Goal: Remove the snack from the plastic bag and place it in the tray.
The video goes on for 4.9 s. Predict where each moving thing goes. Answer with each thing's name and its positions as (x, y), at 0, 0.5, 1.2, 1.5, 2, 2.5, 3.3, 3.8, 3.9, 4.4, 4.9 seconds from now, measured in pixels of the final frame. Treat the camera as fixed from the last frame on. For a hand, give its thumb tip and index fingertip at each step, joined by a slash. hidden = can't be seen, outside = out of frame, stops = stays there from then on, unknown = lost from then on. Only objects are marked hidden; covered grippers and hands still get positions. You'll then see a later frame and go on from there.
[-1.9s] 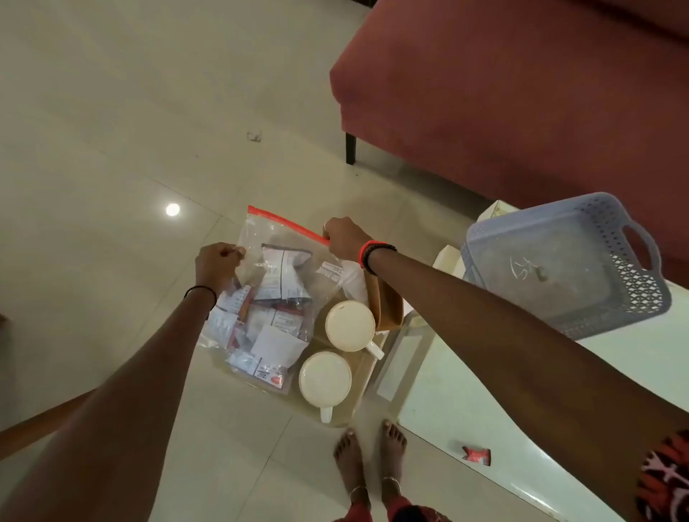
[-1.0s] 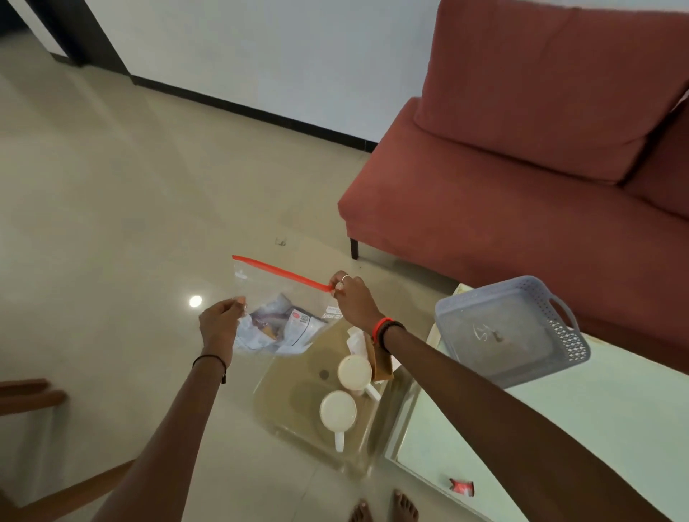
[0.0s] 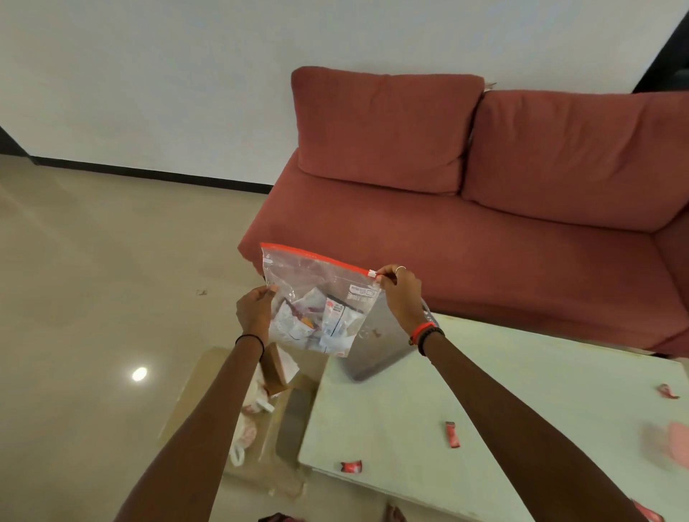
clear zip bag with red seal: (319, 301) (404, 318) (422, 334) (430, 334) (421, 329) (399, 336) (350, 344) (341, 327) (348, 328) (351, 321) (347, 314)
left hand: (277, 288)/(275, 289) (400, 285)/(398, 276) (412, 308)/(407, 307) (396, 328)/(391, 327) (379, 351)/(364, 353) (377, 329)/(381, 327) (344, 318)/(343, 320) (316, 299)/(314, 304) (330, 301)/(326, 306) (338, 294)/(333, 297) (341, 284)/(335, 289)
right hand: (385, 278)/(379, 277) (423, 287)/(411, 289) (455, 286)/(446, 290) (462, 281)/(450, 284) (461, 275)/(450, 274) (426, 288)/(419, 290) (390, 351)/(370, 348) (384, 361)/(380, 353) (377, 357)/(372, 347) (353, 327)/(353, 325) (366, 307)/(352, 299)

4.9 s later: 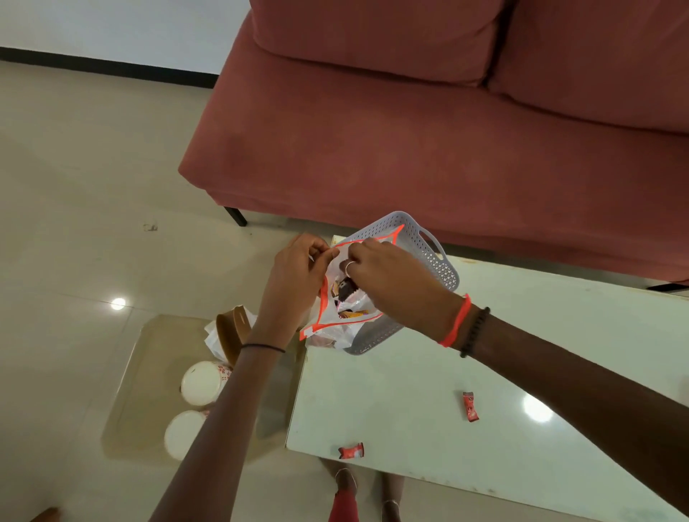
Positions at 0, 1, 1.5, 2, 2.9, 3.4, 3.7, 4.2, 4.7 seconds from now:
clear zip bag with red seal: (344, 296) (363, 259) (367, 262) (379, 285) (420, 346) (383, 319) (358, 296) (343, 240) (342, 238)
white and red snack packet: hidden hidden hidden hidden hidden (396, 308) (441, 204) (431, 206) (414, 233)
white and red snack packet: hidden hidden hidden hidden hidden hidden (363, 290) (339, 239) (342, 237)
left hand: (333, 246)/(323, 253) (338, 220)/(331, 226) (345, 230)/(338, 234) (356, 246)/(350, 252) (406, 284)/(392, 285) (371, 261)/(363, 268) (345, 229)/(335, 237) (325, 197)/(320, 206) (327, 203)/(323, 208)
right hand: (376, 283)/(353, 270) (441, 270)/(452, 266) (440, 270)/(455, 258) (453, 209)/(461, 214) (404, 336)/(399, 331) (427, 270)/(401, 262) (483, 151)/(467, 154) (453, 186)/(446, 193) (423, 215)/(424, 213)

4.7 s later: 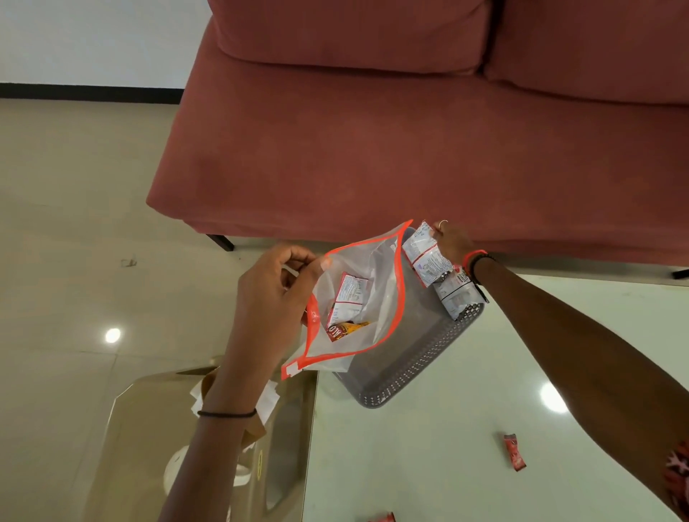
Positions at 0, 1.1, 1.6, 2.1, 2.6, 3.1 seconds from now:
clear zip bag with red seal: (350, 301) (381, 363) (451, 451) (474, 468) (431, 440) (388, 374)
white and red snack packet: (350, 299) (396, 390) (425, 440) (446, 475) outside (581, 265)
white and red snack packet: (344, 330) (369, 389) (436, 491) (417, 460) (401, 434) (385, 409)
left hand: (324, 253)/(320, 263) (351, 300)/(342, 309) (426, 379)/(412, 392) (442, 388)/(426, 394) (412, 361)/(395, 366) (349, 311)/(338, 326)
right hand: (435, 231)/(434, 228) (394, 327)/(374, 320) (394, 378)/(391, 370) (423, 404)/(422, 399) (559, 430)/(504, 397) (587, 249)/(571, 242)

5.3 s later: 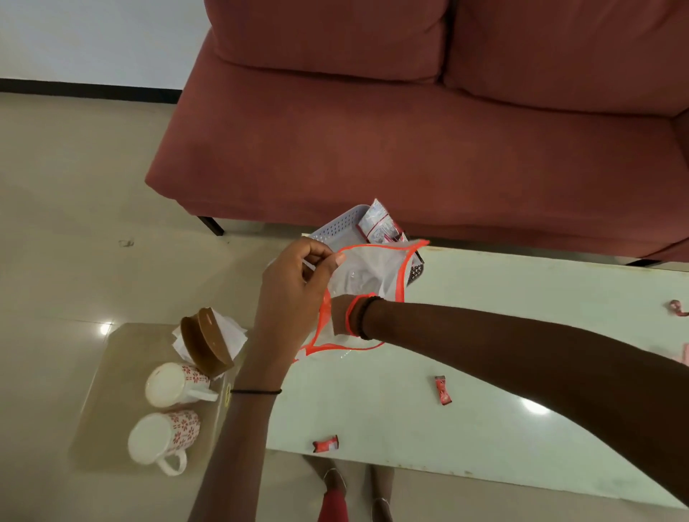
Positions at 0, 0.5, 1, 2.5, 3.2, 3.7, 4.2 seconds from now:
clear zip bag with red seal: (361, 296) (373, 324) (350, 313) (257, 256) (260, 256) (279, 271) (370, 290)
white and red snack packet: hidden hidden (337, 335) (360, 234) stops
left hand: (339, 249)/(332, 259) (343, 267)/(337, 271) (331, 265)/(323, 271) (238, 221)/(234, 226) (237, 223)/(234, 227) (244, 224)/(241, 230) (387, 336)/(379, 280)

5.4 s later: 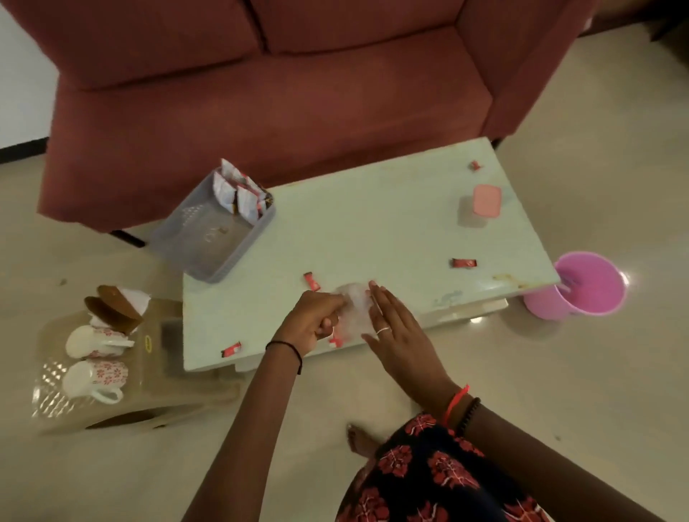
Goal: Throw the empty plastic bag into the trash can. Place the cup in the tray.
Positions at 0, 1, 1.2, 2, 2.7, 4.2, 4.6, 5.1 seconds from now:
clear zip bag with red seal: (352, 312) (633, 276) (613, 278) (588, 281) (588, 281) hidden hidden hidden
left hand: (342, 306)/(342, 307) (572, 236)/(573, 237) (567, 227)/(570, 228) (559, 212)/(562, 211) (353, 260)/(360, 254) (107, 360)/(64, 371) (103, 363)/(73, 371) (96, 359)/(69, 371)
right hand: (363, 343)/(369, 309) (632, 285)/(636, 286) (612, 288)/(618, 285) (615, 250)/(616, 239) (433, 235)/(428, 217) (95, 331)/(87, 319) (94, 344)/(70, 326) (92, 346)/(68, 334)

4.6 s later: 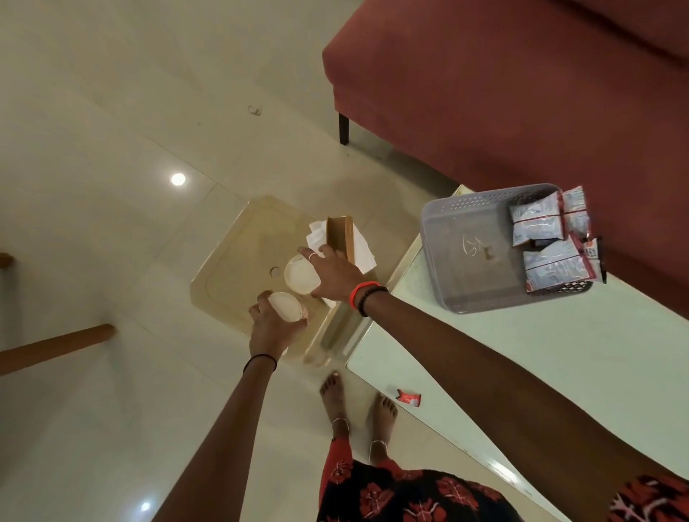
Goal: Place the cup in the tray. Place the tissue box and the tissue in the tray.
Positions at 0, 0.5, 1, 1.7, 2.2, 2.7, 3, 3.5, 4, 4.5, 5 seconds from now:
white mug with red floral pattern: (286, 309) (282, 304) (263, 301) (415, 234) (508, 229) (507, 227) (512, 224) (511, 223) (504, 223) stops
white mug with red floral pattern: (305, 274) (303, 278) (308, 287) (476, 264) (515, 270) (510, 268) (509, 266) (510, 267) (510, 273) (521, 271) (521, 271)
left hand: (308, 322)/(272, 295) (308, 315)/(272, 296) (293, 319)/(251, 289) (418, 267)/(408, 208) (498, 255)/(498, 209) (502, 249)/(504, 209) (504, 244)/(511, 204) (505, 248)/(515, 200) (478, 197)/(469, 171) (341, 230)/(327, 223) (335, 248)/(335, 249)
right hand: (316, 293)/(305, 247) (311, 291)/(295, 252) (308, 310)/(311, 252) (469, 274)/(519, 251) (510, 271)/(556, 262) (506, 267)/(545, 257) (506, 265)/(547, 259) (502, 264)/(548, 260) (506, 239)/(546, 234) (382, 243)/(388, 235) (350, 254)/(354, 242)

